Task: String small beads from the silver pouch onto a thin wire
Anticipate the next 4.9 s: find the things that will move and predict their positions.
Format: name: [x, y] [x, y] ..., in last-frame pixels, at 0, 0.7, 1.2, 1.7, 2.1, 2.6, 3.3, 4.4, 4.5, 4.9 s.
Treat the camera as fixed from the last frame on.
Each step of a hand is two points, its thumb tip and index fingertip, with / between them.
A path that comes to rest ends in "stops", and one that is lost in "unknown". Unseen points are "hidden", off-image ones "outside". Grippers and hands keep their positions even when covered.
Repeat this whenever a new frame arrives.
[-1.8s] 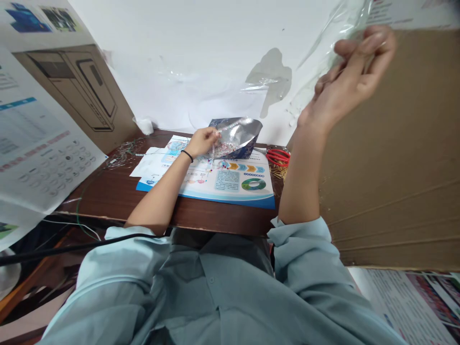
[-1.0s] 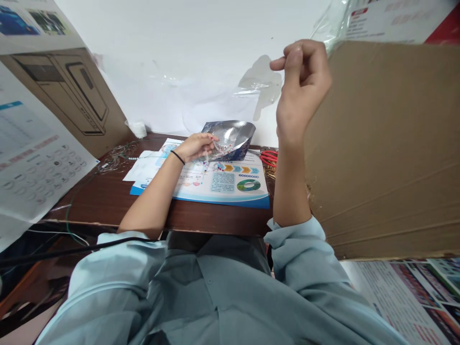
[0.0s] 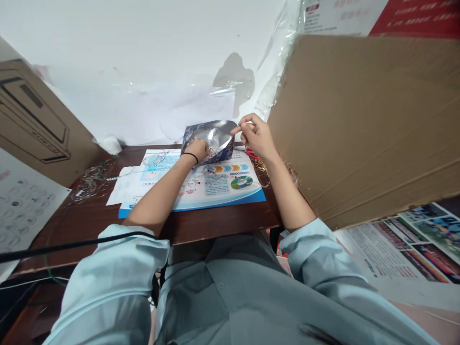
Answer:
thin wire strung with beads: [231, 137] [226, 151] stops
right hand: [229, 123]/[234, 126] [227, 145]/[229, 150] [227, 146]/[228, 151] stops

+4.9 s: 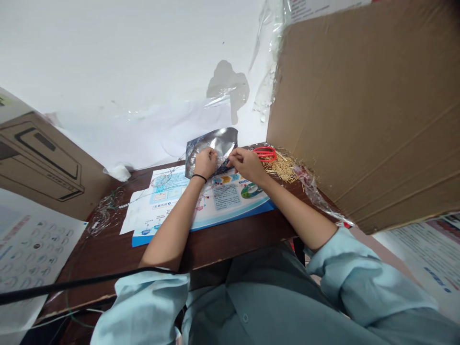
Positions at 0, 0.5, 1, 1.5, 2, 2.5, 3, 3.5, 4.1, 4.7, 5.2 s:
thin wire strung with beads: [229, 160] [218, 177] [220, 177] [220, 176] [219, 176] [219, 176] [219, 176] [219, 176] [218, 177] [217, 179] [220, 168]
left hand: [217, 156]/[219, 158] [219, 180]/[216, 178] [218, 176]/[218, 174] [218, 176]/[217, 174] [218, 175]/[217, 173] [218, 174]/[218, 173] [219, 176]/[217, 175] [219, 175]/[217, 177] [219, 175]/[217, 180] [217, 174]/[217, 181] [199, 164]/[200, 169]
right hand: [230, 157]/[230, 162] [220, 171]/[221, 175] [219, 173]/[221, 177] [218, 175]/[223, 180] [217, 175]/[223, 180] [220, 175]/[222, 179] [220, 176]/[222, 179] [219, 176]/[222, 179] [219, 176]/[221, 181] [218, 179]/[216, 179] [221, 168]/[224, 170]

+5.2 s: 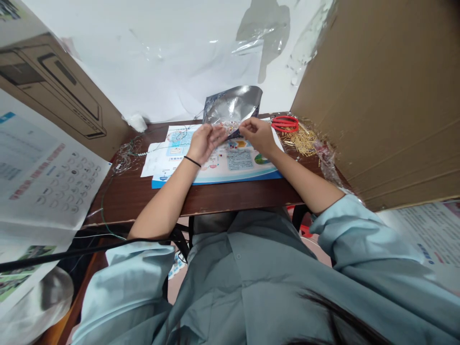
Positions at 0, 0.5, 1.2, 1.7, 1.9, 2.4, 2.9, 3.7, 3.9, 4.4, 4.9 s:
thin wire strung with beads: [236, 128] [257, 119] [265, 134] [262, 148] [261, 171] [260, 174] [261, 173] [261, 149] [259, 151] [260, 149] [254, 150]
left hand: [215, 120]/[215, 127] [181, 115]/[184, 123] [168, 121]/[165, 126] [209, 140]/[206, 145] [221, 159]/[221, 156] [220, 138]/[219, 141] [226, 134]/[225, 138] [188, 129]/[190, 132] [180, 125]/[181, 128] [187, 106]/[184, 116] [219, 137]/[221, 132]
right hand: [237, 128]/[239, 131] [251, 112]/[256, 116] [254, 108]/[261, 115] [251, 135]/[259, 137] [260, 175]/[260, 165] [235, 147]/[237, 147] [230, 140]/[233, 145] [260, 102]/[261, 116] [257, 103]/[257, 118] [264, 101]/[263, 117] [253, 101]/[256, 116]

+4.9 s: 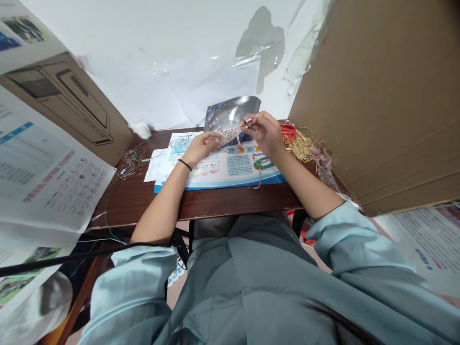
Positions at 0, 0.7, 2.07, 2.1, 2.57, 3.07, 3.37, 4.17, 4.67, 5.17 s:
thin wire strung with beads: [253, 156] [252, 158] [252, 164] [253, 164] [253, 162] [235, 146] [233, 144] [219, 156] [220, 157] [216, 155]
left hand: [220, 144]/[222, 139] [241, 163]/[239, 156] [234, 147]/[228, 151] [232, 144]/[227, 149] [210, 134]/[209, 137] [237, 148]/[236, 150] [233, 143]/[234, 145] [199, 124]/[201, 134] [216, 155]/[213, 156] [225, 119]/[226, 125]
right hand: [252, 111]/[255, 124] [242, 123]/[241, 130] [228, 147]/[236, 150] [228, 148]/[236, 150] [234, 145]/[243, 149] [232, 137]/[231, 139] [232, 137]/[231, 136] [243, 158]/[250, 156] [249, 120]/[248, 124] [243, 131]/[249, 132]

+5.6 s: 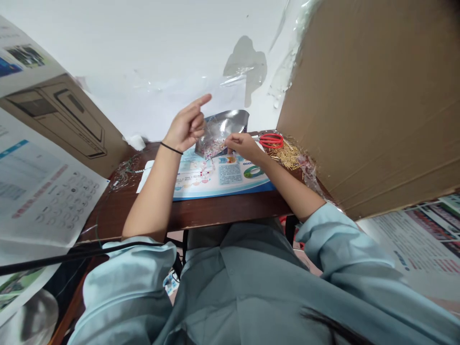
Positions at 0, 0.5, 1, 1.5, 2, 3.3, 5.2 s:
silver foil bead pouch: [222, 133] [222, 133] [222, 133] [222, 133] [222, 133] [222, 133] [211, 131]
thin wire strung with beads: [206, 168] [205, 166] [204, 167] [204, 166] [215, 166] [207, 173] [205, 168]
left hand: [200, 105]/[209, 100] [202, 130]/[201, 120] [210, 140]/[210, 135] [206, 138]/[205, 145] [223, 154]/[220, 164] [203, 139]/[216, 144] [183, 138]/[187, 146]
right hand: [223, 142]/[227, 149] [211, 129]/[213, 135] [194, 91]/[192, 98] [232, 123]/[234, 137] [221, 153]/[226, 161] [205, 170]/[203, 173] [234, 144]/[232, 149]

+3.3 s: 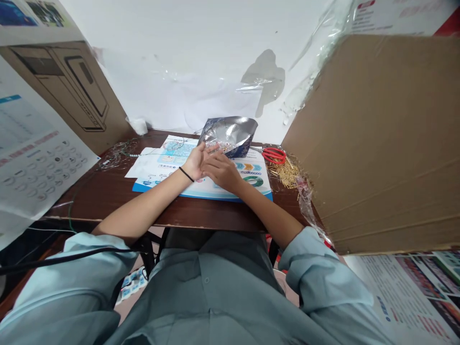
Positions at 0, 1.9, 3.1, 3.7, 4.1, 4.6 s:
silver foil bead pouch: [229, 136] [216, 132] [222, 134] stops
left hand: [207, 138]/[219, 146] [187, 132]/[190, 142] [207, 136]/[206, 137] [223, 149]/[223, 151] [221, 146]/[221, 146] [219, 159]/[218, 159]
right hand: [202, 170]/[200, 172] [237, 150]/[234, 155] [233, 154]/[229, 158] [233, 154]/[232, 157] [233, 151]/[232, 154] [219, 159]/[218, 163]

